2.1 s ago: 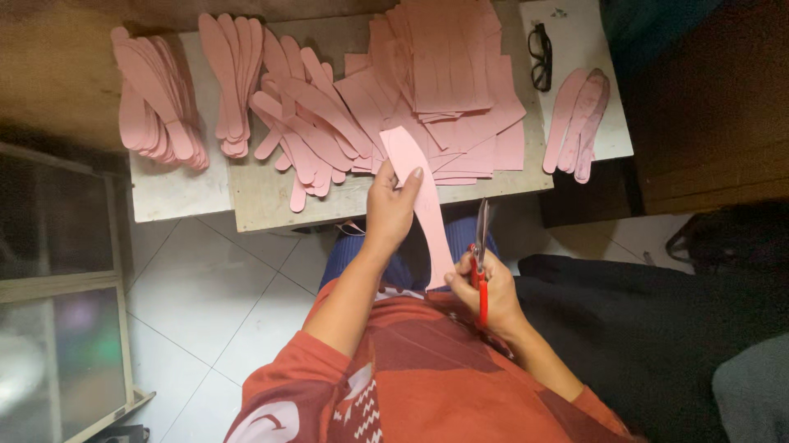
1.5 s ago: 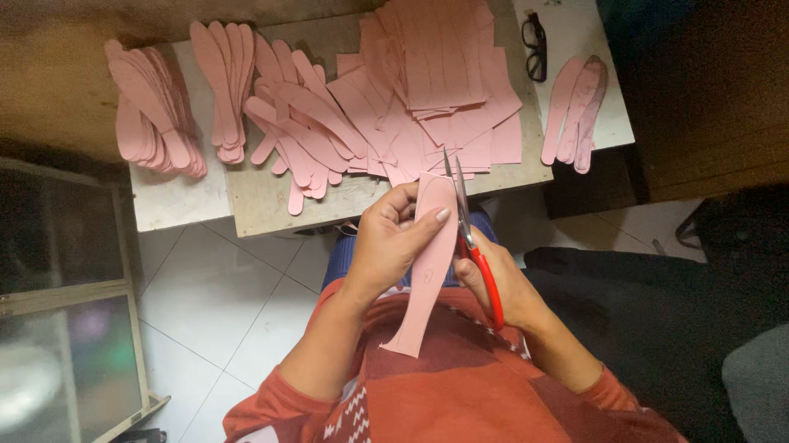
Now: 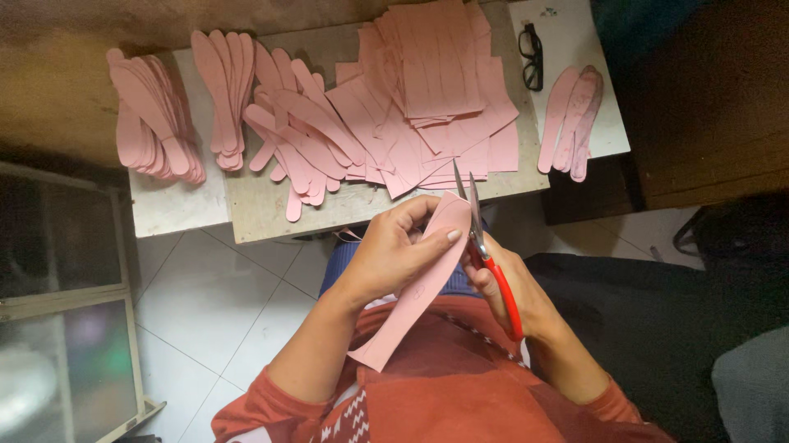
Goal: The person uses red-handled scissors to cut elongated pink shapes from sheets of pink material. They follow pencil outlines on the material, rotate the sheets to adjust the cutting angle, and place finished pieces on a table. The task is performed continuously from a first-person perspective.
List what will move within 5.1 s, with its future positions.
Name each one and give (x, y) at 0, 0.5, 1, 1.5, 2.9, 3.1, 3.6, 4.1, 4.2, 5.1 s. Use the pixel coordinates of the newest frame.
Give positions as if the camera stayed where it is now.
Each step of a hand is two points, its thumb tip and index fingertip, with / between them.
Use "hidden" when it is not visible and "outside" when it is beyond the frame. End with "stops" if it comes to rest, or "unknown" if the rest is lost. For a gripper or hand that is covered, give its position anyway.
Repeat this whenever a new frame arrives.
red-handled scissors: (482, 250) (497, 263) (481, 236) (486, 239) (476, 258) (477, 261) (480, 268) (480, 264) stops
pink insole-shaped cutout: (419, 283) (405, 287) (374, 204) (380, 220) (365, 155) (369, 153) (375, 146) (401, 149) (411, 151) (423, 162)
left hand: (454, 234)/(458, 210) (444, 251)/(454, 224) (444, 194)/(456, 187) (443, 208)/(454, 204) (452, 210)/(459, 204) (448, 211)/(454, 203) (441, 214)/(445, 206) (429, 203)/(424, 180) (437, 208)/(433, 185) (435, 209)/(431, 181)
right hand: (475, 274)/(456, 242) (496, 288)/(501, 285) (486, 246)/(455, 249) (491, 261)/(451, 238) (478, 280)/(452, 262) (475, 281)/(466, 281) (467, 281)/(482, 291) (467, 273)/(474, 280) (466, 273)/(468, 265) (470, 269)/(466, 272)

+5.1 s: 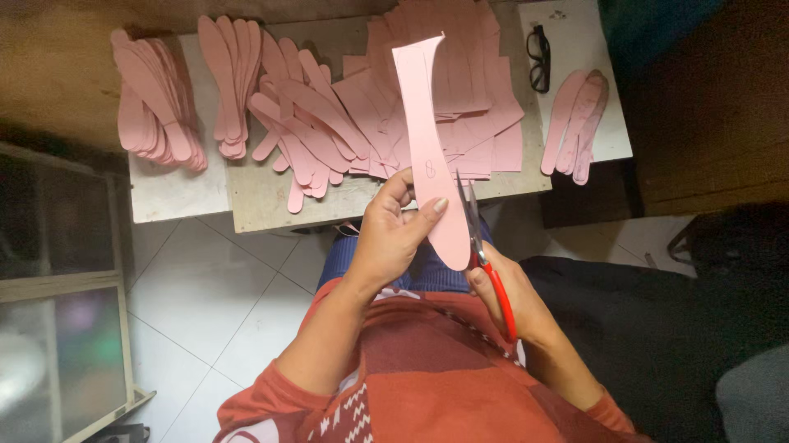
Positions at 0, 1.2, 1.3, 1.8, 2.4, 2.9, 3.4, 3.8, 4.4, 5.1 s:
red-handled scissors: (481, 258) (477, 268) (476, 265) (482, 266) (489, 279) (464, 206) (457, 208) (470, 217) (457, 197) (482, 249)
pink insole-shaped cutout: (428, 158) (425, 175) (434, 187) (447, 202) (451, 226) (458, 240) (455, 250) (468, 269) (466, 268) (472, 290)
left hand: (438, 205)/(435, 178) (425, 197)/(418, 158) (434, 205)/(427, 166) (446, 215)/(441, 176) (437, 200)/(427, 165) (443, 210)/(433, 175) (435, 195)/(429, 166) (449, 207)/(443, 180) (441, 193)/(438, 176) (457, 204)/(451, 192)
right hand: (471, 267)/(466, 270) (472, 283)/(469, 294) (466, 278)/(459, 273) (455, 275)/(449, 254) (456, 283)/(449, 250) (455, 279)/(443, 243) (456, 283)/(454, 260) (451, 277)/(443, 239) (457, 272)/(454, 257) (453, 265)/(446, 232)

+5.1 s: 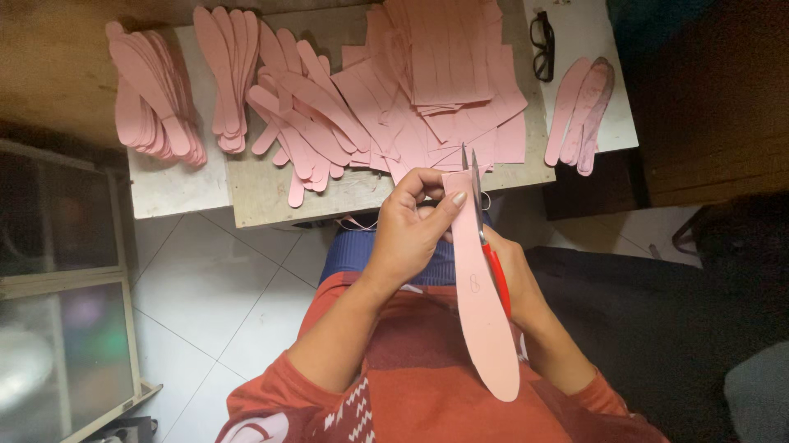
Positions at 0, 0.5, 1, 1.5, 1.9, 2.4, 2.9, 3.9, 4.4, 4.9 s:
red-handled scissors: (485, 242) (490, 236) (492, 227) (483, 233) (482, 249) (484, 224) (489, 220) (482, 237) (481, 234) (482, 242)
pink insole-shaped cutout: (475, 283) (463, 288) (445, 285) (416, 286) (385, 286) (368, 194) (377, 189) (365, 130) (375, 126) (386, 105)
left hand: (459, 197)/(454, 184) (463, 198)/(462, 182) (468, 193)/(471, 180) (453, 203)/(456, 189) (441, 218)/(448, 205) (450, 189)/(467, 182) (466, 176)/(476, 184) (448, 176)/(447, 170) (460, 185)/(452, 172) (453, 188)/(440, 139)
right hand: (455, 258)/(449, 225) (478, 244)/(467, 228) (490, 239)/(454, 217) (486, 240)/(461, 251) (479, 259)/(477, 273) (488, 224)/(463, 250) (493, 227)/(454, 212) (487, 240)/(468, 264) (484, 246)/(451, 234) (482, 252)/(471, 263)

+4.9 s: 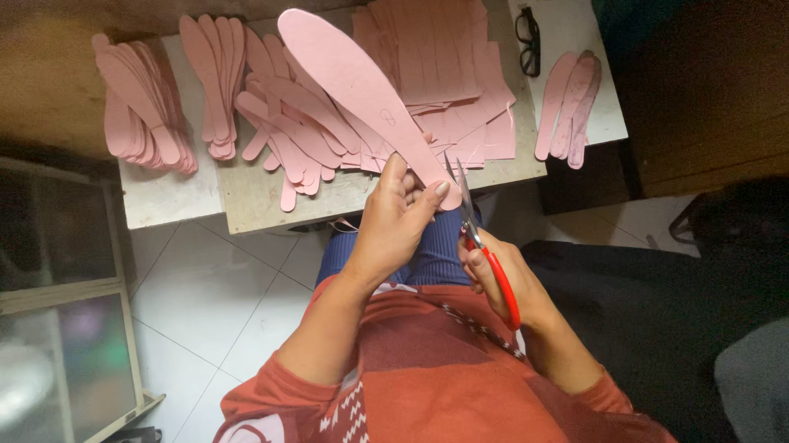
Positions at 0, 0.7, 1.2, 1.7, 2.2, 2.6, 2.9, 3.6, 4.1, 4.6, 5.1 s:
red-handled scissors: (475, 239) (468, 241) (466, 239) (463, 257) (466, 239) (487, 205) (464, 207) (466, 208) (455, 212) (432, 237) (432, 255)
pink insole-shaped cutout: (374, 106) (383, 103) (324, 52) (288, 82) stops
pink sheet with four pencil outlines: (438, 48) (438, 48) (438, 48) (438, 48) (433, 83) (543, 92) (537, 122) (537, 122) (486, 83) (391, 53) (379, 82)
pink sheet with pencil outlines: hidden hidden hidden hidden hidden (445, 40) (470, 44) stops
left hand: (443, 186)/(428, 137) (436, 186)/(426, 139) (346, 103)/(303, 71) (438, 81)/(391, 43) (442, 118)/(399, 98) (457, 105)/(417, 84) (392, 149)/(352, 131) (481, 123)/(474, 100) (461, 102)/(441, 91) (384, 133)/(373, 111) (377, 166)/(364, 138)
right hand: (474, 249)/(465, 260) (460, 248)/(475, 270) (460, 246)/(464, 275) (457, 260)/(459, 285) (459, 237)/(455, 265) (477, 202)/(465, 232) (449, 193)/(446, 228) (455, 186)/(440, 220) (441, 194)/(431, 225) (419, 245)/(412, 242) (417, 285)/(409, 258)

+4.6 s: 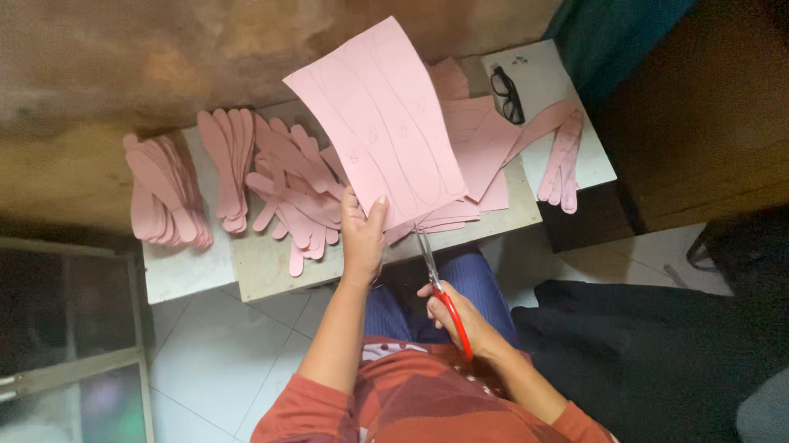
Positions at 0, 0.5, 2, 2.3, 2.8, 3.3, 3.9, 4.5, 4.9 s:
red-handled scissors: (438, 289) (439, 308) (469, 324) (473, 322) (469, 325) (472, 316) (480, 314) (480, 321) (475, 316)
pink sheet with four pencil outlines: (382, 127) (372, 157) (415, 181) (426, 189) (420, 192) (423, 192) (435, 200) (426, 217) (438, 231)
left hand: (383, 196)/(371, 176) (376, 229)/(363, 204) (416, 252)/(394, 220) (424, 264)/(403, 231) (421, 266)/(402, 234) (408, 258)/(385, 216) (419, 267)/(401, 228) (409, 254)/(400, 221) (419, 271)/(412, 240)
right hand: (426, 298)/(419, 295) (427, 340)/(417, 312) (461, 336)/(471, 358) (464, 330)/(466, 349) (459, 332)/(465, 352) (462, 328)/(471, 346) (467, 323)/(473, 334) (488, 333)/(466, 347) (483, 324)/(467, 358)

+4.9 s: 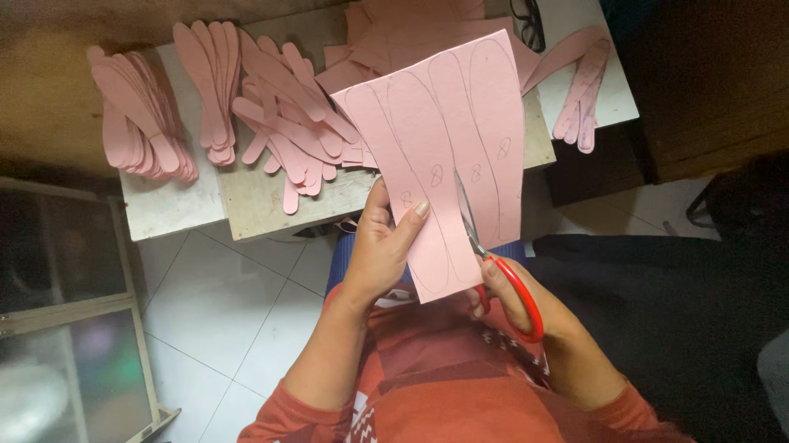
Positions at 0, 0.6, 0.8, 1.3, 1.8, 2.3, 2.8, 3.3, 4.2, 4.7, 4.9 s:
red-handled scissors: (483, 255) (482, 256) (482, 255) (486, 249) (491, 257) (490, 258) (487, 254) (492, 257) (476, 226) (470, 220) (471, 216)
pink sheet with four pencil outlines: (448, 162) (445, 166) (445, 164) (445, 159) (466, 190) (462, 190) (460, 202) (468, 214) (446, 204) (438, 203) (437, 198)
left hand: (425, 207)/(418, 174) (423, 211)/(416, 177) (424, 209)/(416, 175) (426, 199)/(419, 170) (450, 198)/(441, 181) (445, 198)/(438, 182) (435, 180)/(427, 165) (444, 194)/(438, 179) (429, 165)/(427, 163) (421, 160)/(420, 157) (420, 154)/(417, 148)
right hand: (492, 262)/(472, 298) (485, 263)/(471, 295) (480, 263)/(470, 292) (484, 254)/(479, 285) (486, 264)/(463, 273) (488, 264)/(480, 287) (483, 260)/(485, 280) (490, 261)/(485, 284) (474, 231)/(474, 259) (469, 223)/(470, 255) (470, 221)/(468, 251)

